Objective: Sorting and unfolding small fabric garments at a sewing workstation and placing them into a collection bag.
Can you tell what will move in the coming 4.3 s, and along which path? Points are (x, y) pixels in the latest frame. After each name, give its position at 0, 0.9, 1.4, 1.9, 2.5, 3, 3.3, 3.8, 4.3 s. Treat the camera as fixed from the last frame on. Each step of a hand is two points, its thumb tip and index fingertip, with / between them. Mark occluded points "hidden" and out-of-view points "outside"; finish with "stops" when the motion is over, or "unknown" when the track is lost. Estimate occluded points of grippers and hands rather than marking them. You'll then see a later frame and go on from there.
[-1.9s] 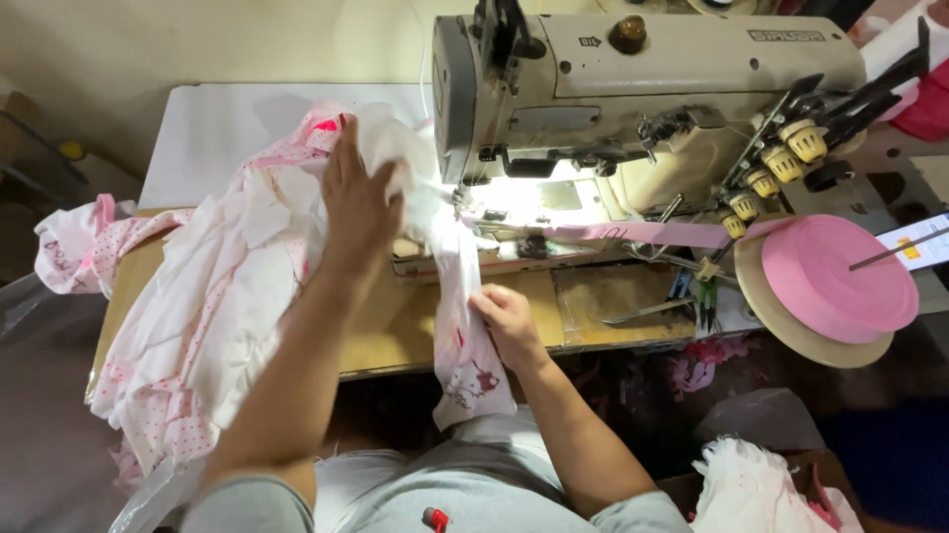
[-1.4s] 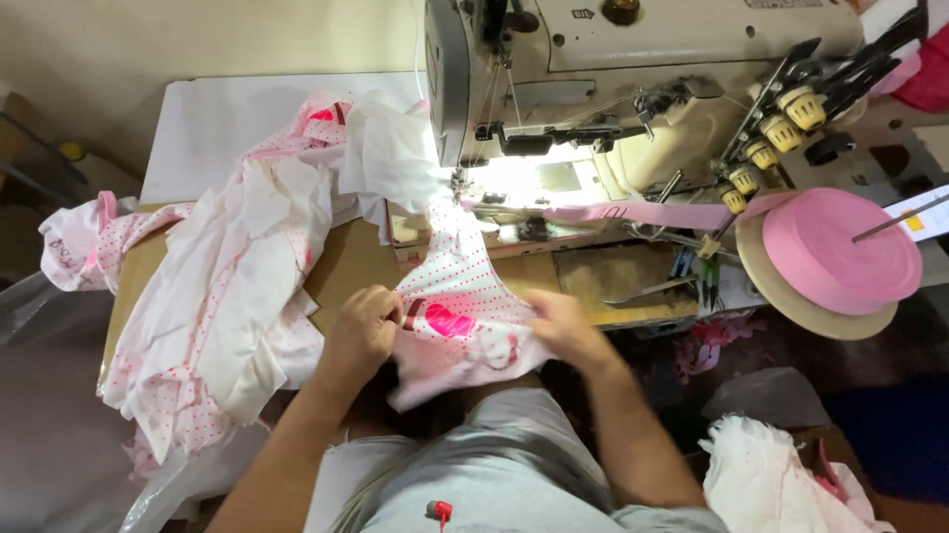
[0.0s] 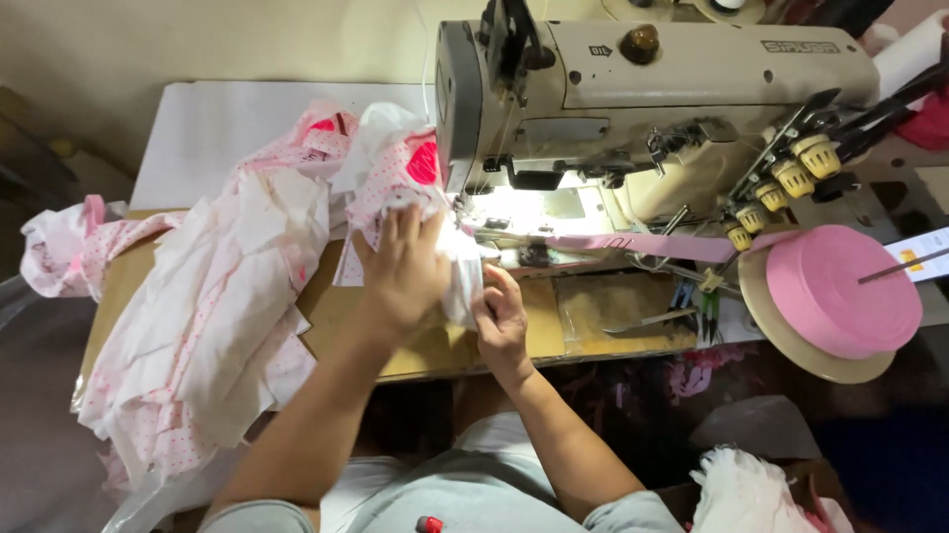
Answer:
white and pink dotted printed top (first): (408, 207) (422, 318) (468, 340) (291, 306) (385, 295) (390, 295) (391, 291) (400, 287) (424, 277)
left hand: (440, 249)/(441, 218) (427, 323)/(432, 306) (424, 491)/(439, 475) (319, 391)/(315, 339) (449, 281)/(457, 269) (456, 283)/(451, 249) (465, 267)/(456, 232) (452, 302)/(452, 295) (434, 198)/(434, 169)
right hand: (477, 300)/(487, 270) (471, 319)/(442, 303) (572, 331)/(589, 346) (392, 358)/(394, 333) (448, 308)/(456, 268) (485, 331)/(479, 327) (515, 311)/(512, 311) (492, 339)/(487, 340) (476, 315)/(476, 325)

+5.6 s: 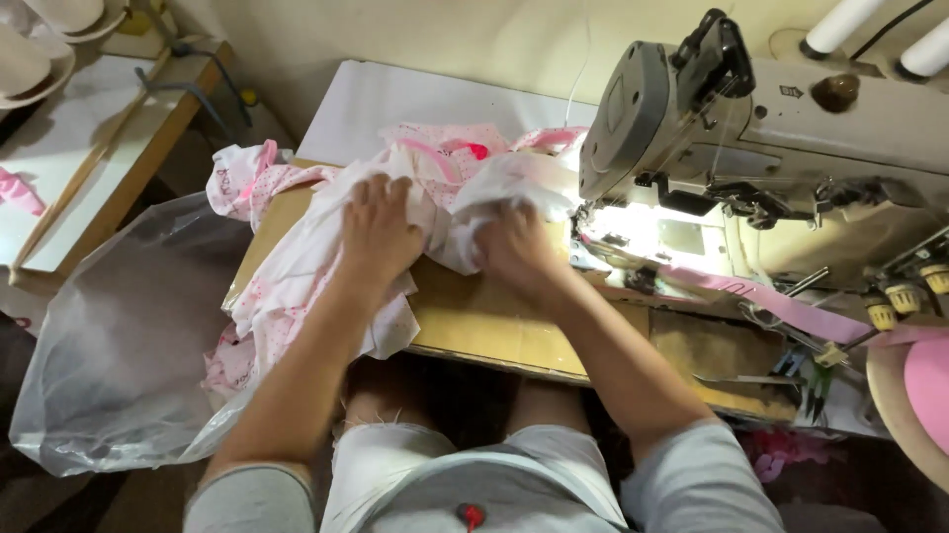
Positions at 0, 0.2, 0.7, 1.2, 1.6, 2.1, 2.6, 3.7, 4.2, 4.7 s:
white and pink dotted printed top (first): (501, 195) (497, 184) (554, 164) (554, 164) (554, 164) hidden hidden hidden hidden hidden
white and pink dotted printed top (second): (348, 259) (365, 257) (330, 374) (513, 276) (516, 276) (533, 292) (559, 259) (551, 277) (527, 251) (531, 204)
left hand: (412, 226)/(407, 191) (363, 177)/(365, 177) (247, 330)/(277, 311) (517, 192)/(509, 177) (531, 262)/(555, 250) (571, 263)/(580, 239) (501, 205)/(498, 181) (527, 342)/(546, 343) (540, 247)/(543, 248) (572, 259)/(567, 237)
right hand: (475, 256)/(482, 242) (471, 205)/(478, 193) (423, 276)/(415, 244) (531, 341)/(530, 311) (539, 343)/(537, 340) (581, 346)/(580, 357) (567, 324)/(567, 334) (604, 305)/(597, 298) (584, 304)/(575, 313) (584, 306)/(585, 288)

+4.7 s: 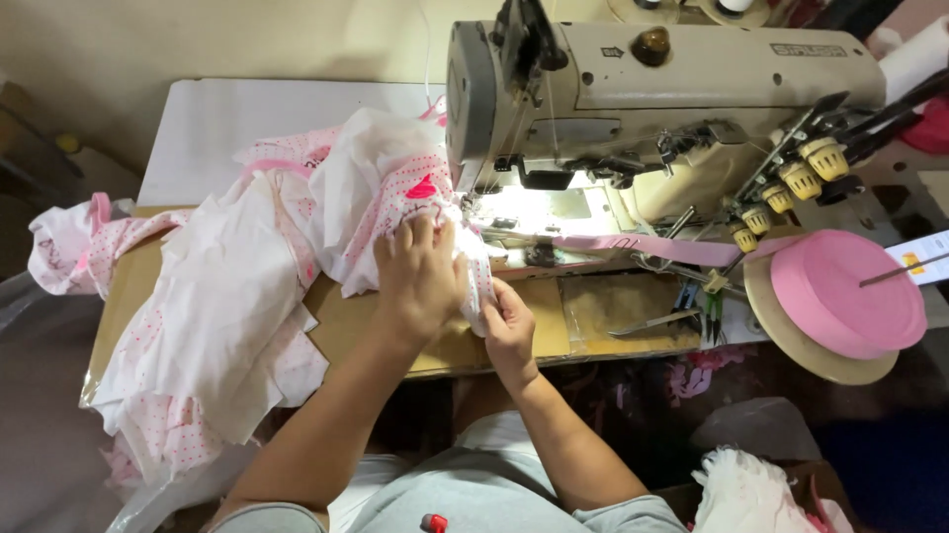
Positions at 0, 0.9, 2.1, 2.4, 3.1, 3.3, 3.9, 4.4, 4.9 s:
white and pink dotted printed top (second): (397, 207) (372, 210) (318, 286) (387, 280) (428, 273) (429, 270) (437, 269) (428, 274) (423, 272)
left hand: (459, 252)/(449, 231) (375, 273)/(378, 235) (341, 339)/(335, 333) (438, 248)/(423, 229) (463, 254)/(458, 218) (450, 272)/(447, 263) (435, 174)/(436, 149) (406, 344)/(402, 343) (398, 297)/(413, 292)
right hand: (486, 295)/(482, 277) (500, 294)/(489, 270) (375, 378)/(380, 355) (445, 317)/(440, 312) (530, 315)/(531, 319) (506, 328)/(510, 329) (469, 294)/(474, 304) (475, 302)/(479, 305) (490, 297)/(487, 271)

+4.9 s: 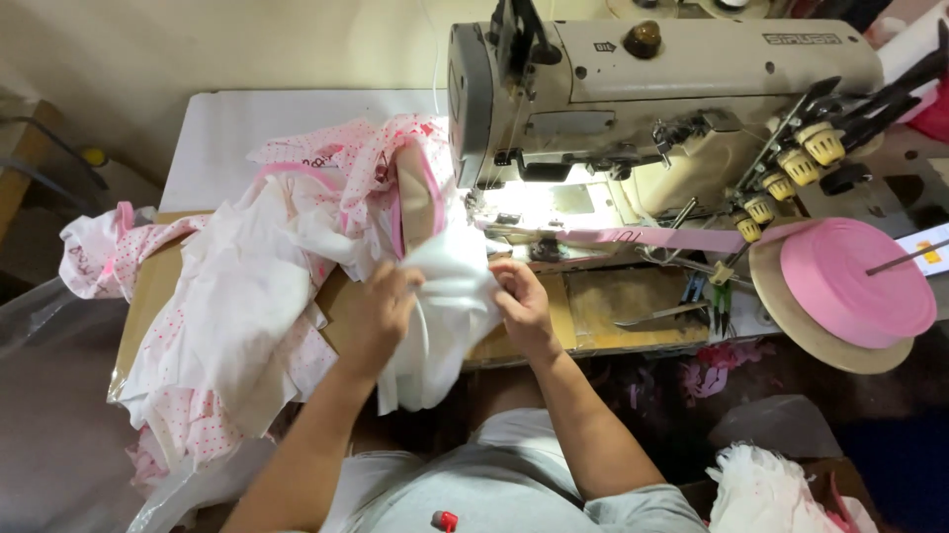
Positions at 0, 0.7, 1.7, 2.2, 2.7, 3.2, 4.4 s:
white and pink dotted printed top (second): (427, 266) (406, 224) (351, 174) stops
white and pink dotted printed top (third): (230, 311) (230, 311) (240, 312) (278, 440) (322, 337) (336, 309) (354, 299)
left hand: (404, 293)/(418, 288) (389, 270)/(390, 282) (230, 279)/(238, 272) (190, 375)/(225, 344) (306, 319)/(310, 312) (328, 243)/(334, 238) (440, 268)/(437, 259)
right hand: (494, 292)/(490, 266) (499, 308)/(490, 286) (474, 335)/(462, 305) (419, 400)/(397, 368) (435, 389)/(433, 360) (430, 348)/(432, 349) (464, 360)/(466, 363)

